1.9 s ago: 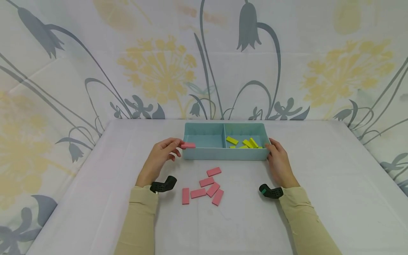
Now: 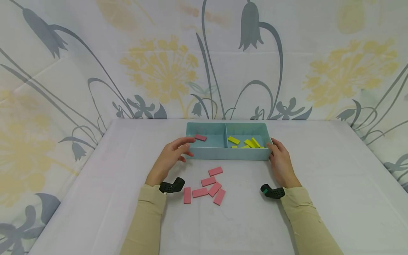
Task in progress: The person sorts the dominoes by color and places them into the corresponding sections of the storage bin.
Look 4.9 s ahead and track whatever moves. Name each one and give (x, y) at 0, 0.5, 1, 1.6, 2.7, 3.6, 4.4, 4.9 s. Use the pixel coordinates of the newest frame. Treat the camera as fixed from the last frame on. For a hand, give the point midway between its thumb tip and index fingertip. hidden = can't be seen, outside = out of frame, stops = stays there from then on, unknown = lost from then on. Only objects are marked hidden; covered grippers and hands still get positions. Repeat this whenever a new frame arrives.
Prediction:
left hand: (194, 142) (192, 141) (198, 147) (207, 159) (221, 168) (218, 171) (216, 167) (214, 168)

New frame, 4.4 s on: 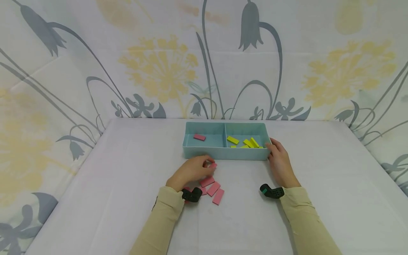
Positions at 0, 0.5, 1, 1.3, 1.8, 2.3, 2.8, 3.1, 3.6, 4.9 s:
pink domino: (212, 166) (210, 167) (208, 169) (207, 169) (206, 169) (205, 160) (204, 152) (203, 148) (202, 142) hidden
left hand: (215, 167) (213, 168) (213, 169) (212, 167) (211, 165) (209, 154) (206, 148) (203, 146) (202, 141) (201, 139)

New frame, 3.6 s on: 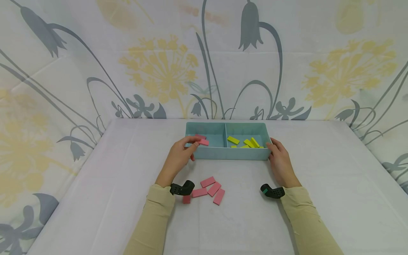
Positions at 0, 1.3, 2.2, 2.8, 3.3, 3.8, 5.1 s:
pink domino: (203, 142) hidden hidden (194, 142) stops
left hand: (203, 141) (202, 139) (202, 142) (209, 156) (211, 165) (212, 171) (214, 179)

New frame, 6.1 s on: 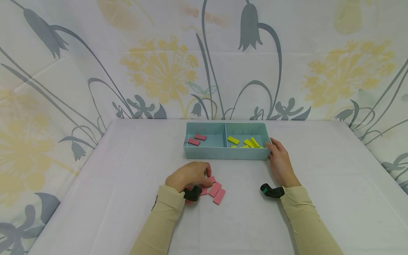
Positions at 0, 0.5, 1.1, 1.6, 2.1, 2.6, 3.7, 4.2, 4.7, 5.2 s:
pink domino: (209, 181) (210, 177) (208, 175) (208, 173) (209, 172) (207, 167) (210, 158) (209, 148) (208, 142) (208, 143)
left hand: (212, 180) (212, 176) (209, 171) (210, 171) (211, 168) (210, 163) (212, 155) (209, 147) stops

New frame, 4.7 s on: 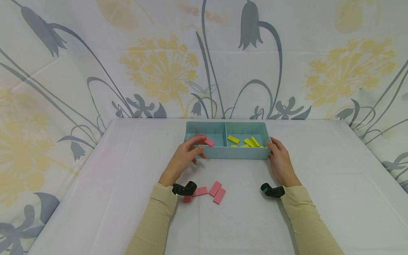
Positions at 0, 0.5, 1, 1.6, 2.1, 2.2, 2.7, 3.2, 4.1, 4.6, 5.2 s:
pink domino: (187, 197) (187, 197) (187, 197) (187, 197) (187, 197) (187, 197) (187, 197) (187, 197) (189, 195) (194, 188) (201, 181)
pink domino: (200, 191) (200, 191) (200, 191) (200, 191) (200, 191) (200, 191) (200, 191) (200, 191) (200, 191) (205, 190) (212, 182)
left hand: (207, 143) (209, 144) (209, 145) (211, 147) (209, 152) (208, 154) (202, 166) (197, 183) (201, 196) (203, 191) (209, 183)

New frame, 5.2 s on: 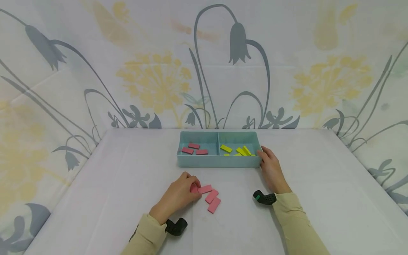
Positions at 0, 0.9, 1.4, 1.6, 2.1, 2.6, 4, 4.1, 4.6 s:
pink domino: (194, 188) (198, 189) (198, 186) (198, 185) (195, 178) (194, 171) (196, 146) (197, 146) (199, 145)
left hand: (202, 191) (199, 190) (202, 185) (201, 184) (195, 177) (193, 168) (196, 145) (196, 145) (199, 143)

